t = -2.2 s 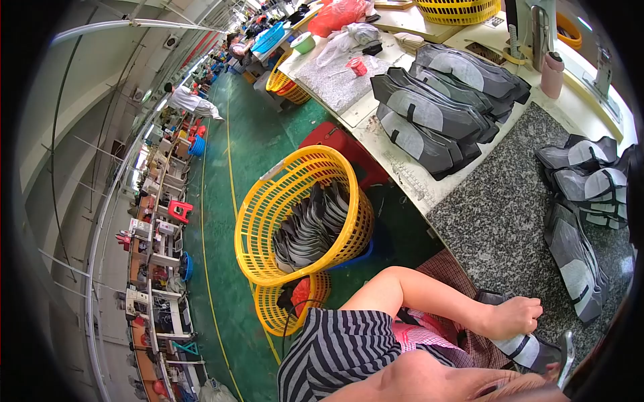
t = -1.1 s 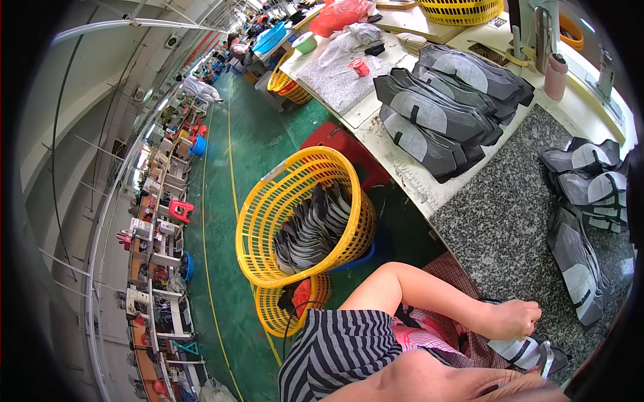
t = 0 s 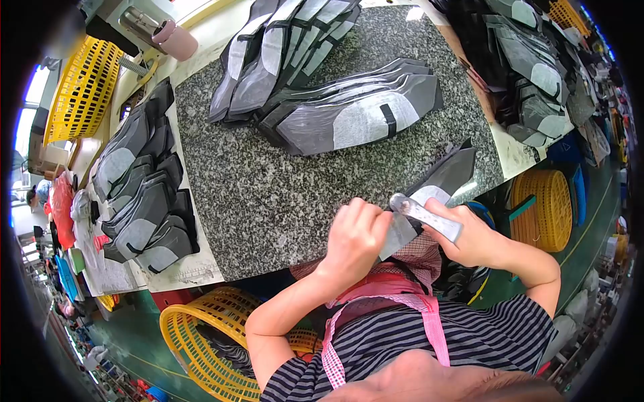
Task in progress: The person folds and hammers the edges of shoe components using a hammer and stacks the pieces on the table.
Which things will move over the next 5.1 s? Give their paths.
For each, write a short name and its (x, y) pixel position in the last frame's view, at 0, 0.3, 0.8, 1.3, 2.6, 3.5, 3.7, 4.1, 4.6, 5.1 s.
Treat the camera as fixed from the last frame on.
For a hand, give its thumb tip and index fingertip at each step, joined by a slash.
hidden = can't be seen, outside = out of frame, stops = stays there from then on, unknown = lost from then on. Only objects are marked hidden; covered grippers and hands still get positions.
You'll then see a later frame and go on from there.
metal hammer with wooden handle: (427, 217) (430, 219) (407, 239) (420, 231) (418, 220) (412, 221) (414, 211) (409, 230) (402, 235) (403, 235)
gray shoe piece with white patch: (422, 205) (416, 208) (415, 211) (405, 222) (426, 196) (418, 201) (412, 206) (420, 188) (419, 185) (416, 182)
left hand: (382, 226)/(388, 215) (374, 232)/(379, 221) (365, 246)/(365, 232) (354, 251)/(359, 238) (378, 229)/(370, 225) (366, 242)/(357, 238) (361, 247)/(353, 243) (355, 239)/(349, 229) (360, 242)/(355, 236) (358, 242)/(353, 234)
right hand: (430, 228)/(421, 214) (432, 235)/(422, 218) (426, 244)/(411, 224) (417, 250)/(413, 227) (418, 229)/(408, 212) (408, 244)/(396, 227) (407, 226)/(396, 211) (419, 249)/(407, 228) (413, 246)/(408, 230) (406, 247)/(404, 230)

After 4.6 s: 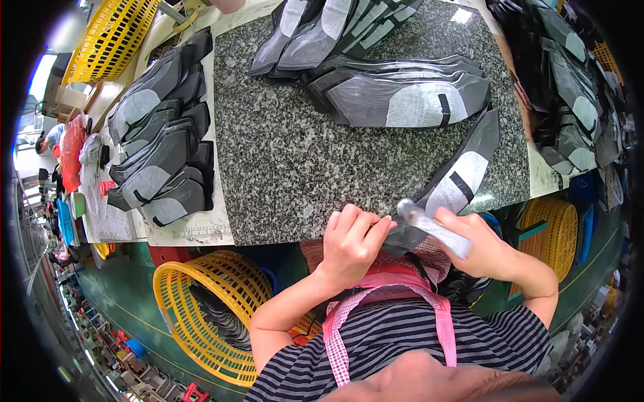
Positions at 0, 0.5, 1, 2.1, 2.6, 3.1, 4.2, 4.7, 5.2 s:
metal hammer with wooden handle: (435, 228) (435, 229) (429, 217) (558, 158) (445, 43) (404, 39) (534, 87) (540, 92) hidden
gray shoe piece with white patch: (458, 182) (456, 178) (455, 176) (283, 3) (273, 26) stops
gray shoe piece with white patch: (416, 105) (416, 105) (416, 105) (416, 105) (409, 102) hidden (326, 303) stops
left hand: (390, 228)/(387, 220) (388, 227)/(385, 218) (410, 252)/(414, 229) (265, 42)/(274, 31) (410, 122)/(391, 99) (482, 231)/(482, 212) unknown
right hand: (443, 242)/(442, 224) (436, 242)/(437, 224) (428, 242)/(426, 221) (560, 169)/(538, 181) (428, 68)/(440, 67) (411, 60)/(424, 48) (519, 106)/(510, 88) (532, 124)/(516, 106) unknown

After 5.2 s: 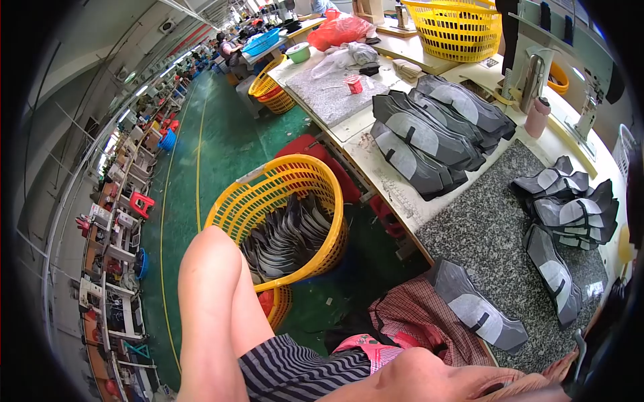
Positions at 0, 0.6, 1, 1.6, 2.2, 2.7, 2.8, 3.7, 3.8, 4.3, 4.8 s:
metal hammer with wooden handle: hidden hidden hidden (565, 354) (559, 364) (556, 369) (549, 376) (520, 370) (527, 379) (525, 371) (523, 370)
gray shoe piece with white patch: (478, 314) (478, 314) (478, 314) (470, 302) (480, 300) (470, 297) (473, 301) (501, 333) (499, 301) (485, 328) (486, 329)

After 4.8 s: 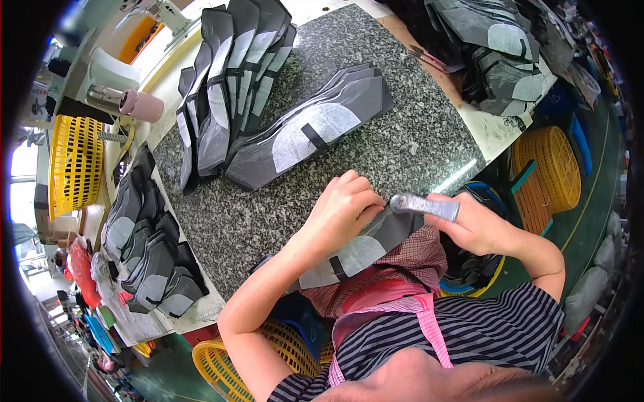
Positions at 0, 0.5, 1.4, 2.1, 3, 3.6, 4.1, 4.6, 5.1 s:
metal hammer with wooden handle: (425, 207) (416, 219) (416, 210) (414, 215) (399, 229) (421, 186) (408, 205) (412, 220) (384, 239)
gray shoe piece with white patch: (345, 256) (344, 257) (352, 258) (351, 261) (354, 262) (380, 230) (379, 235) (378, 240) (375, 246)
left hand: (377, 210)/(377, 204) (374, 218)/(371, 210) (370, 229)/(374, 215) (363, 243)/(366, 230) (350, 260)/(354, 239) (365, 228)/(370, 211) (362, 234)/(361, 222) (356, 249)/(358, 235) (344, 261)/(341, 252)
right hand: (428, 217)/(430, 212) (431, 225)/(431, 216) (424, 218)/(421, 206) (418, 226)/(412, 214) (413, 235)/(406, 225) (421, 200)/(423, 191) (412, 220)/(414, 208) (413, 234)/(409, 221) (400, 248)/(391, 236)

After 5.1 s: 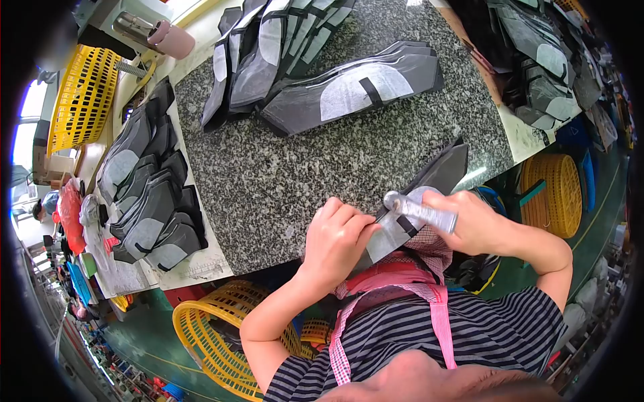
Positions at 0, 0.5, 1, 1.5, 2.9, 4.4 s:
metal hammer with wooden handle: (421, 211) (469, 172) (431, 206) (431, 199) (404, 216) (522, 109)
gray shoe piece with white patch: (404, 219) (427, 188) (433, 178) (431, 182) (421, 182) (225, 34)
left hand: (373, 228)/(374, 218) (394, 212)/(395, 197) (388, 213)/(393, 197) (374, 226)/(377, 211) (354, 237)/(352, 228) (281, 61)/(273, 52)
right hand: (435, 223)/(428, 209) (453, 191)/(454, 183) (441, 209)/(445, 198) (443, 216)/(437, 200) (406, 235)/(405, 216) (516, 114)/(500, 120)

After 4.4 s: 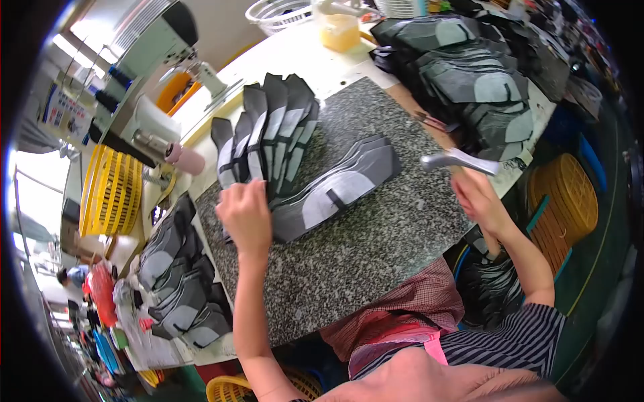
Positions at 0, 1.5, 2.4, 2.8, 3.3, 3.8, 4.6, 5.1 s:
metal hammer with wooden handle: (462, 165) (392, 154) (397, 268) (399, 277) (404, 286) (410, 271) (395, 272) (403, 251)
gray shoe piece with white patch: (224, 166) hidden hidden (229, 181) stops
gray shoe piece with white patch: (333, 196) (266, 120) (320, 315) (334, 314) (337, 315) (347, 311) (345, 318) (345, 317)
left hand: (266, 189)/(260, 182) (257, 145)/(264, 151) (354, 302)/(352, 291) (351, 274)/(352, 267) (357, 284)/(354, 269) (375, 273)/(369, 262) (361, 280)/(364, 269) (366, 277)/(365, 270)
right hand: (454, 174)/(446, 183) (398, 168)/(398, 175) (399, 280)/(395, 268) (406, 285)/(401, 276) (414, 296)/(408, 287) (419, 284)/(416, 276) (411, 267)/(408, 260) (408, 262)/(405, 254)

